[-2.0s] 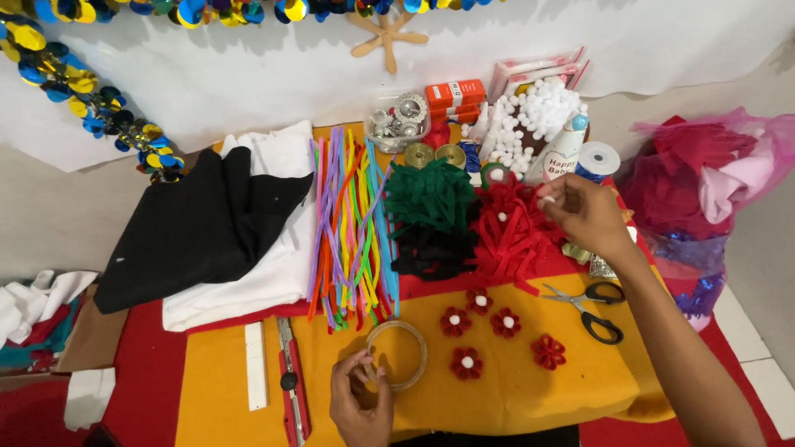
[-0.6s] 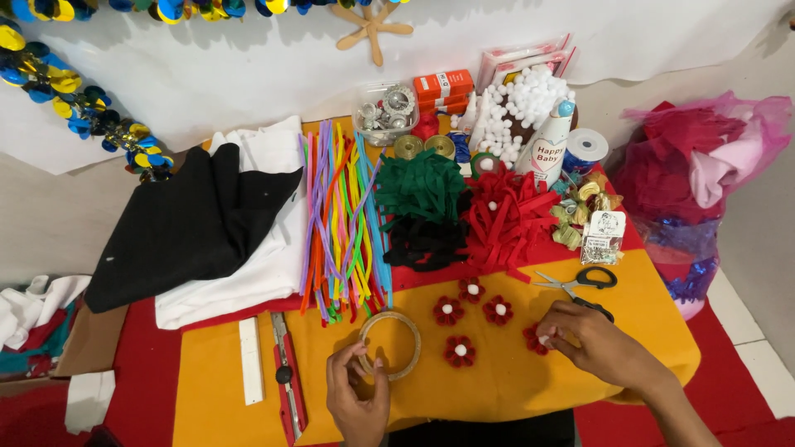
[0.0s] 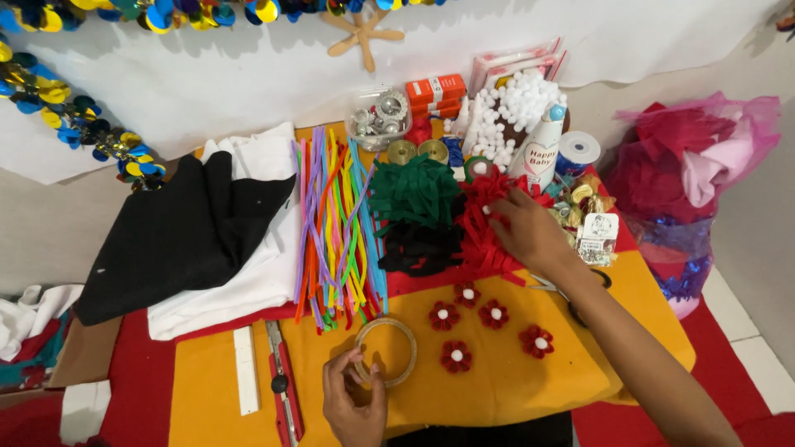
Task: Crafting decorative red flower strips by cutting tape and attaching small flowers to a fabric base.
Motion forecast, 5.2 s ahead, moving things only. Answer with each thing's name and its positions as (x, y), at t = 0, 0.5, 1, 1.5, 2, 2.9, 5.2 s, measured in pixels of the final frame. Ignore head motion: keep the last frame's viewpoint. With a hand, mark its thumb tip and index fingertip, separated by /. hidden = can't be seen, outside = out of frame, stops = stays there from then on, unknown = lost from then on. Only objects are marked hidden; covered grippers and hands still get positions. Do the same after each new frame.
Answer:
roll of yellowish tape: (386, 351) (385, 351) (384, 353) (384, 354) (386, 355) (383, 364) (427, 401)
left hand: (372, 363)/(358, 348) (369, 361)/(360, 349) (370, 361)/(361, 350) (372, 363)/(361, 352) (414, 375)/(359, 330) (411, 382)/(352, 339) (437, 404)/(433, 376)
right hand: (491, 219)/(488, 209) (485, 201)/(490, 204) (488, 155)/(483, 147) (497, 144)/(490, 126) (534, 268)/(530, 249) (500, 317)/(490, 313) (440, 416)/(441, 418)

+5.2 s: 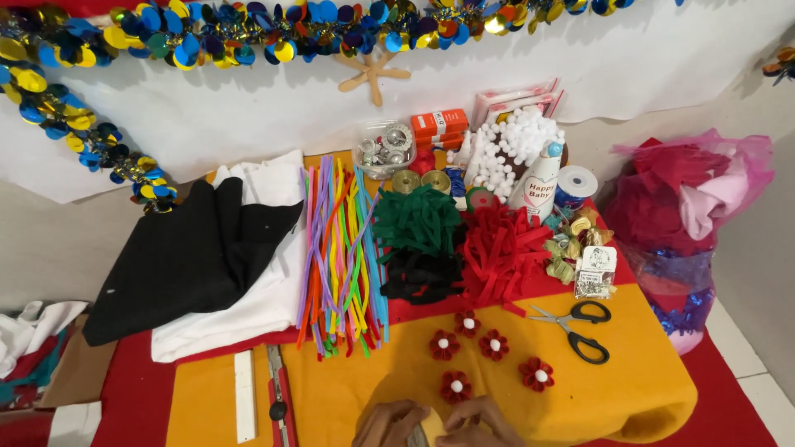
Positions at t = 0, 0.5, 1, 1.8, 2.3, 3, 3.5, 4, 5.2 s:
roll of yellowish tape: (426, 431) (428, 433) (454, 433) (411, 424) (384, 388) (383, 391) stops
left hand: (436, 435)/(432, 406) (420, 411)/(430, 417) (477, 425)/(482, 409) (415, 398)/(437, 426) (399, 387)/(392, 365) (399, 376)/(383, 366) (404, 387)/(384, 367) (401, 385)/(384, 368) (399, 375)/(383, 365)
right hand: (439, 446)/outside (503, 438)/(511, 444) (472, 422)/(487, 437) (536, 318)/(533, 308) (529, 291)/(528, 282) (537, 279)/(531, 277) (505, 271)/(497, 253) (497, 254)/(486, 245) (504, 243)/(490, 240)

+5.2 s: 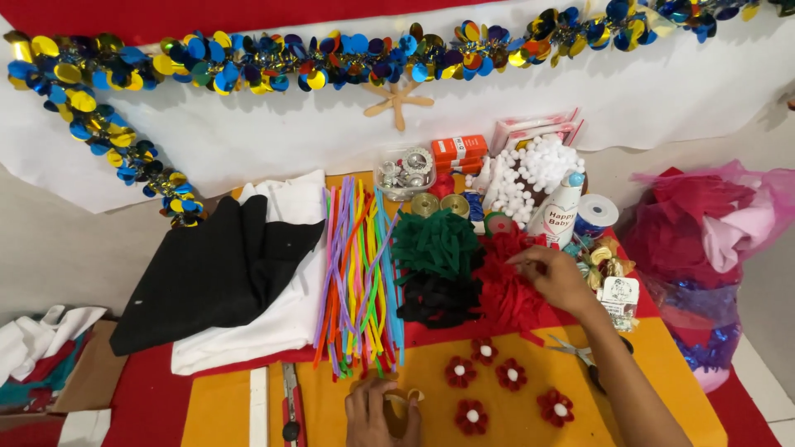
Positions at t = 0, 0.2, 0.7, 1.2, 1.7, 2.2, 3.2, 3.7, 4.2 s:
red felt strip: (517, 264) (529, 266) (519, 319) (489, 375) (499, 424) (496, 420) (501, 395) (495, 411) (495, 403)
left hand: (413, 397)/(398, 386) (412, 394)/(396, 386) (437, 398)/(432, 380) (467, 373)/(464, 388) (485, 401)/(502, 395) (491, 404)/(479, 395) (481, 426)/(491, 379) (494, 413)/(495, 395) (477, 411)/(476, 382)
right hand: (522, 267)/(507, 264) (531, 267)/(524, 264) (527, 318)/(522, 312) (508, 378)/(508, 371) (519, 420)/(513, 414) (505, 418)/(495, 403) (509, 402)/(511, 396) (502, 413)/(499, 404) (498, 408)/(500, 400)

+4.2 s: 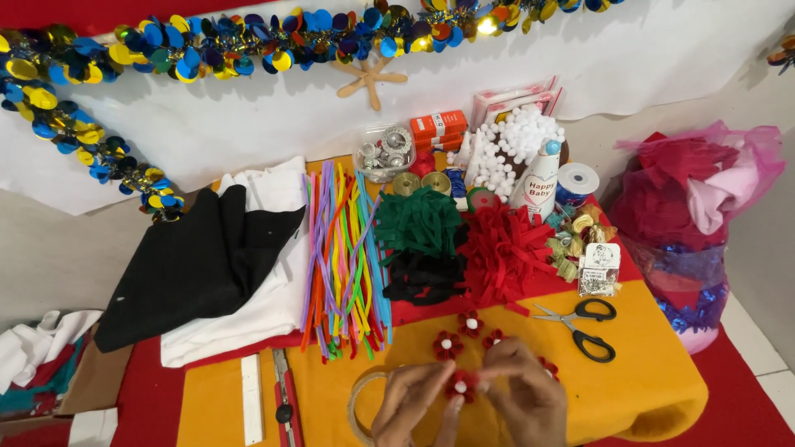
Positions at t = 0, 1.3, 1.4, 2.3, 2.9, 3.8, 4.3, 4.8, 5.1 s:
red felt strip: hidden (486, 247) (488, 262) (467, 361) (480, 371) (478, 403) (478, 365) (471, 371) (470, 368)
left hand: (455, 389)/(451, 361) (410, 375)/(410, 358) (412, 375)/(408, 354) (450, 359)/(448, 361) (458, 368)/(452, 372) (476, 386)/(460, 363) (449, 410)/(449, 353) (471, 423)/(465, 358) (468, 415)/(456, 357)
right hand: (476, 385)/(478, 377) (494, 241)/(492, 236) (502, 259)/(501, 252) (485, 362)/(488, 360) (503, 365)/(505, 368) (485, 395)/(476, 382) (493, 364)/(493, 359) (481, 375)/(488, 375) (484, 372)/(491, 372)

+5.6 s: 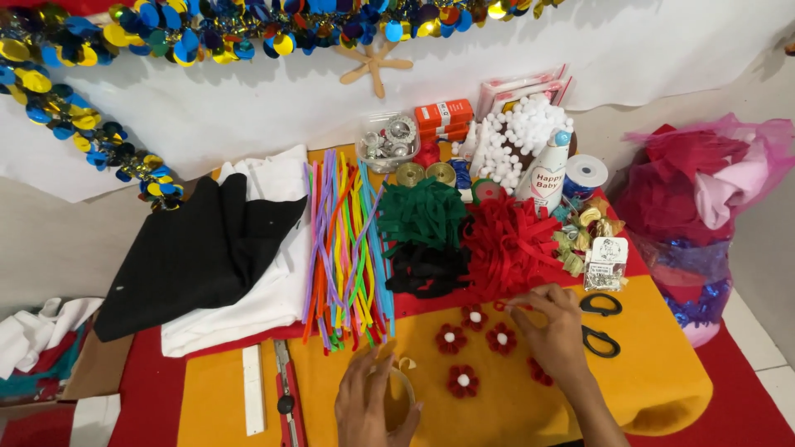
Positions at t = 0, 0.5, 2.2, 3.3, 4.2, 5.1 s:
roll of yellowish tape: (386, 397) (388, 396) (430, 417) (440, 427) (432, 427) (375, 397)
black-handled scissors: (589, 319) (587, 317) (481, 435) (503, 401) (500, 397) (511, 420)
small cut piece of tape: hidden hidden hidden hidden (462, 375) (464, 405)
left hand: (419, 403)/(390, 350) (423, 421)/(389, 352) (402, 440)/(425, 381) (440, 439)/(450, 381) (430, 430)/(439, 383) (445, 392)/(450, 402)
right hand: (508, 308)/(508, 303) (544, 316)/(533, 306) (534, 419)/(502, 417) (511, 425)/(540, 391) (500, 408)/(533, 386) (524, 421)/(519, 389)

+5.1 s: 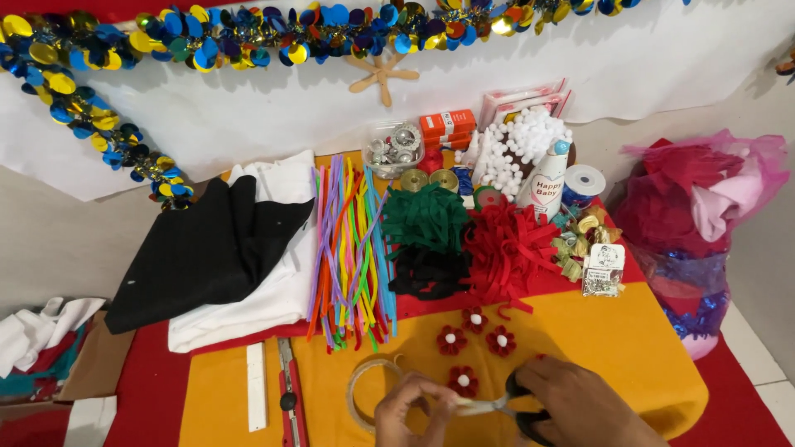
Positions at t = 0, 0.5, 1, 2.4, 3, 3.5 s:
black-handled scissors: (509, 406) (571, 318) (559, 320) stops
red felt strip: (503, 310) (503, 310) (502, 312) (470, 401) (468, 381) (475, 384)
small cut piece of tape: (463, 402) (395, 361) (399, 358) (458, 351) (496, 398) (485, 396)
left hand: (445, 389)/(450, 398) (390, 371)/(390, 363) (398, 379)/(394, 360) (477, 406)/(455, 350) (472, 386)/(468, 376) (487, 395)/(479, 375)
right hand: (523, 423)/(517, 391) (581, 342)/(581, 311) (512, 323)/(513, 305) (466, 350)/(466, 346) (503, 394)/(516, 395) (490, 389)/(505, 391)

